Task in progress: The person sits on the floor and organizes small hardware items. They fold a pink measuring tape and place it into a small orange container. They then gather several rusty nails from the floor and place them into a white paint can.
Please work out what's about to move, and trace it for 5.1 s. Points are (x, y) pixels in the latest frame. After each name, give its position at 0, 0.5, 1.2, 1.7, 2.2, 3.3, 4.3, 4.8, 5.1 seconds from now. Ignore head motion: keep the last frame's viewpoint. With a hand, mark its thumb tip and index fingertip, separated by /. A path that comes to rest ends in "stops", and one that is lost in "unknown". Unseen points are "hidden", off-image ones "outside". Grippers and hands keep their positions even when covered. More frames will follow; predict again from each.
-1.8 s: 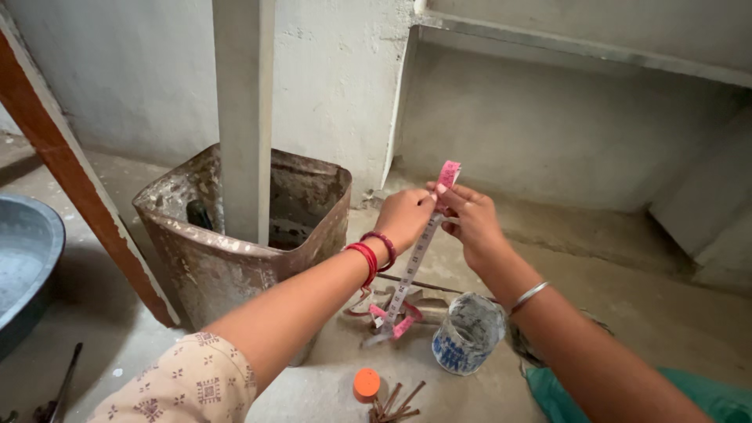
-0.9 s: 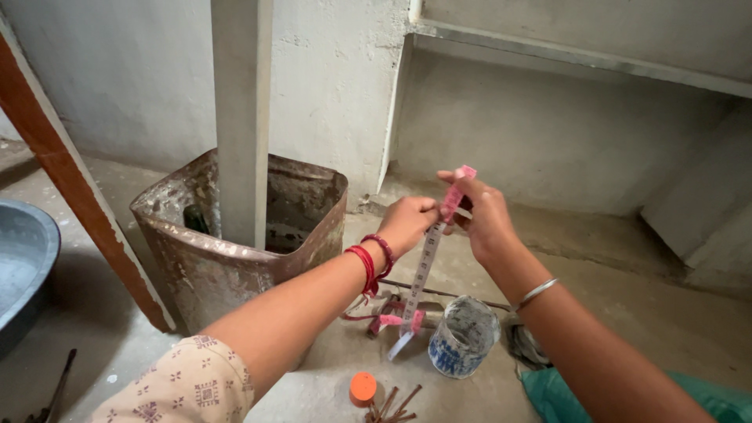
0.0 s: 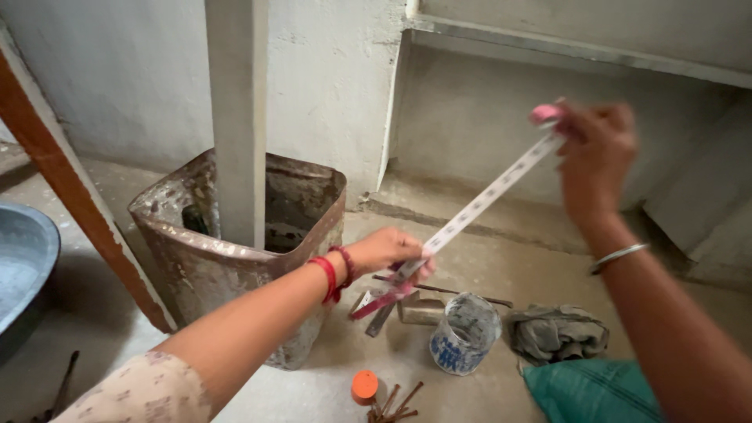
pink and white measuring tape: (468, 215) (507, 212) (540, 227) (453, 236) (464, 216) (461, 205) (468, 193) (475, 216) (491, 220)
left hand: (427, 251)/(431, 267) (363, 318)/(361, 309) (397, 227)/(399, 223) (455, 190)/(452, 200) (450, 191)/(448, 200) (459, 185)/(461, 190) (455, 159)/(467, 151) (471, 169)/(479, 160) (488, 175)/(496, 176)
right hand: (567, 123)/(559, 106) (730, 59)/(726, 35) (644, 115)/(632, 106) (468, 181)/(448, 170) (466, 179)/(466, 168) (472, 140)/(465, 140) (472, 163)/(453, 165) (474, 174)/(465, 181) (487, 185)/(481, 188)

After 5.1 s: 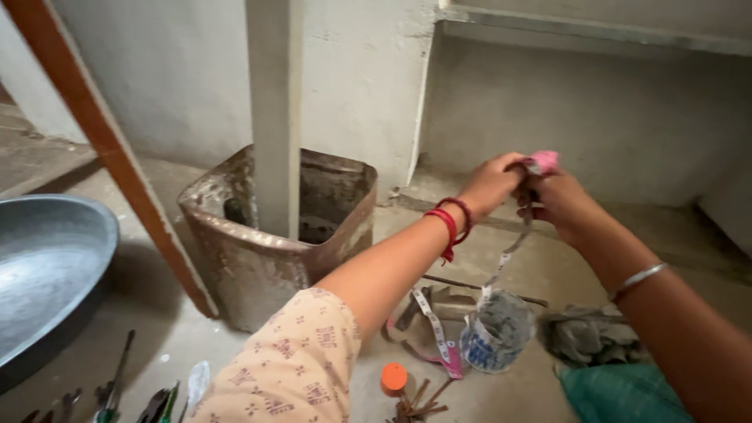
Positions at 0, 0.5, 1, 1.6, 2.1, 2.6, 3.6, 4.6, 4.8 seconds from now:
pink and white measuring tape: (529, 211) (523, 214) (505, 208) (519, 203) (504, 187) (517, 169) (499, 201) (517, 144) (504, 135)
left hand: (527, 166)/(535, 167) (513, 168)/(517, 177) (494, 155)/(498, 152) (478, 164)/(498, 158) (477, 161)/(497, 157) (519, 171)/(534, 171) (469, 212)/(463, 199) (525, 166)/(533, 151) (523, 161)/(529, 164)
right hand: (525, 176)/(519, 179) (520, 178)/(508, 181) (510, 185)/(498, 191) (525, 160)/(505, 179) (509, 188)/(498, 197) (526, 175)/(521, 186) (528, 177)/(523, 212) (540, 162)/(541, 173) (525, 167)/(522, 178)

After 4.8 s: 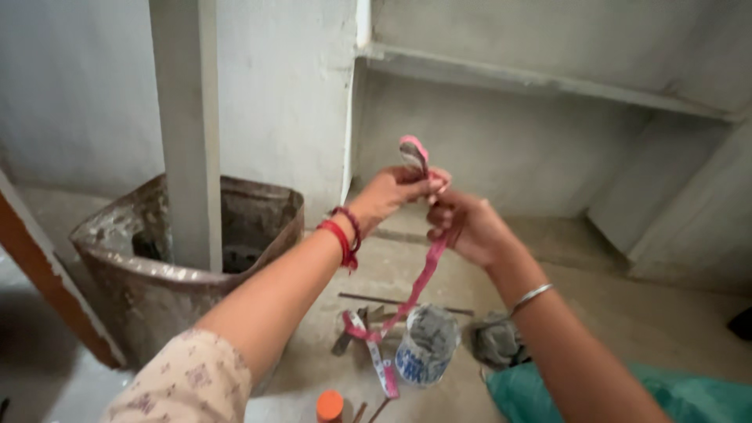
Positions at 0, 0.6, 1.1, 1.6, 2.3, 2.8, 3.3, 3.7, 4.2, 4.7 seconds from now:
pink and white measuring tape: (421, 162) (427, 222) (413, 241) (416, 230) (414, 222) (413, 223) (427, 205) (439, 169) (427, 230) (422, 229)
left hand: (438, 186)/(445, 188) (399, 232)/(405, 227) (385, 252)/(384, 236) (405, 246)/(407, 227) (399, 235)/(398, 234) (396, 235)/(396, 231) (418, 220)/(427, 206) (441, 194)/(439, 186) (405, 236)/(403, 229) (405, 233)/(404, 223)
right hand: (441, 191)/(439, 201) (437, 224)/(432, 234) (427, 226)/(423, 253) (434, 227)/(437, 235) (433, 233)/(427, 215) (441, 224)/(425, 210) (440, 217)/(436, 221) (436, 194)/(434, 196) (442, 238)/(434, 241) (439, 228)/(436, 239)

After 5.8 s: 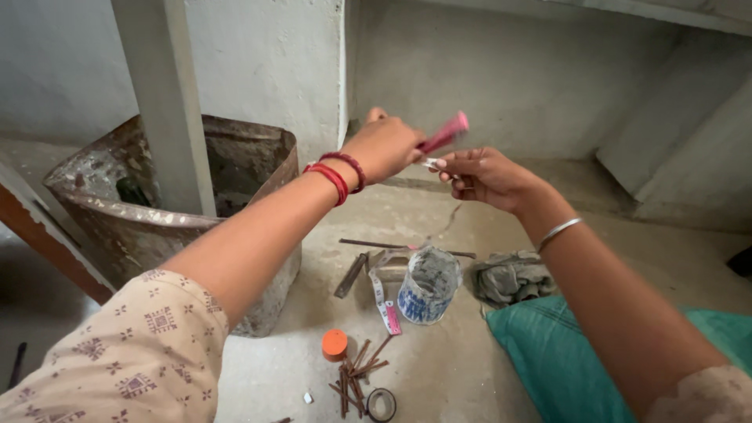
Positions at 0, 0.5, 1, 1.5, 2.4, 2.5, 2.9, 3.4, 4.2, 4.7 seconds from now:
pink and white measuring tape: (439, 139) (430, 161) (426, 159) (434, 148) (451, 118) (445, 142) (424, 176) (426, 171) (437, 79) (439, 147)
left hand: (421, 155)/(417, 153) (390, 159)/(384, 163) (389, 153)/(384, 156) (421, 163)/(416, 144) (440, 140)/(439, 124) (428, 154)/(428, 143) (393, 187)/(386, 166) (398, 176)/(391, 161) (444, 99)/(446, 106) (407, 151)/(404, 142)
right hand: (444, 161)/(436, 166) (449, 145)/(450, 169) (444, 159)/(454, 169) (450, 161)/(449, 162) (444, 142)/(441, 149) (446, 158)/(441, 160) (444, 177)/(434, 181) (447, 163)/(438, 174) (447, 113)/(440, 116) (443, 153)/(428, 158)

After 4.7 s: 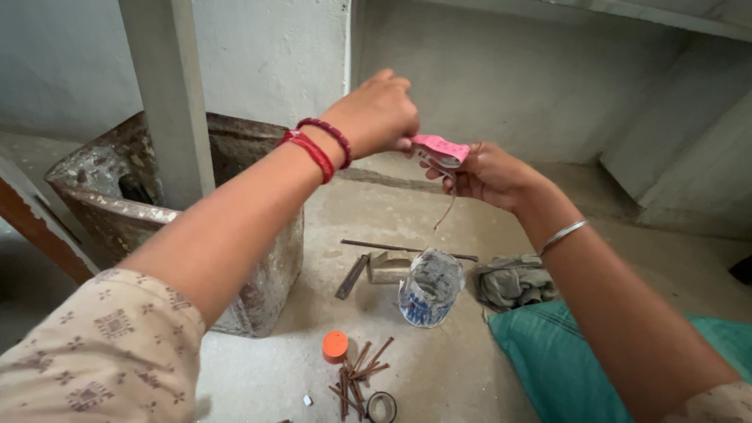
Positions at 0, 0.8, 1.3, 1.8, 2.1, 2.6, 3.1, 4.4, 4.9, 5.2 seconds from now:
pink and white measuring tape: (441, 149) (419, 153) (462, 93) (452, 79) (458, 71) (464, 87) (447, 130) (445, 82) (404, 56) (385, 58)
left hand: (408, 152)/(406, 144) (390, 159)/(379, 141) (462, 119)/(469, 98) (451, 121)/(459, 99) (451, 97)/(455, 96) (462, 116)/(460, 91) (423, 134)/(417, 125) (452, 117)/(457, 103) (409, 74)/(408, 82) (388, 80)/(380, 81)
right hand: (444, 155)/(429, 161) (443, 153)/(441, 164) (457, 115)/(451, 122) (460, 105)/(450, 108) (453, 98)/(444, 103) (458, 108)/(463, 118) (445, 140)/(433, 137) (458, 109)/(448, 99) (448, 154)/(437, 157) (458, 200)/(459, 208)

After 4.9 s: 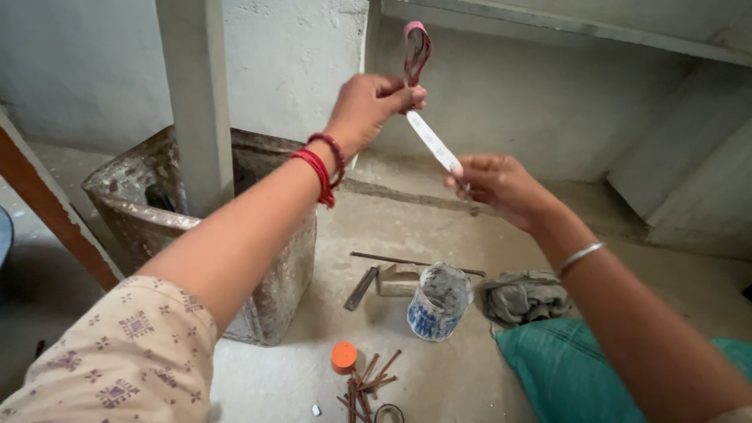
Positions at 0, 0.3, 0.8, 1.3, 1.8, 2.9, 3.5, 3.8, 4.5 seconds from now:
pink and white measuring tape: (415, 76) (397, 79) (372, 138) (401, 113) (480, 115) (455, 180) (442, 200) (443, 196) (456, 92)
left hand: (420, 94)/(418, 101) (399, 99)/(392, 99) (365, 112)/(350, 119) (407, 75)/(401, 91) (507, 78)/(493, 95) (425, 196)/(426, 181) (412, 208)/(413, 194) (417, 196)/(415, 186) (471, 126)/(477, 110)
right hand: (457, 169)/(446, 173) (466, 215)/(467, 222) (480, 201)/(482, 198) (487, 193)/(472, 165) (428, 262)/(409, 247) (447, 194)/(439, 195) (471, 175)/(442, 211) (461, 191)/(449, 207) (485, 98)/(478, 118)

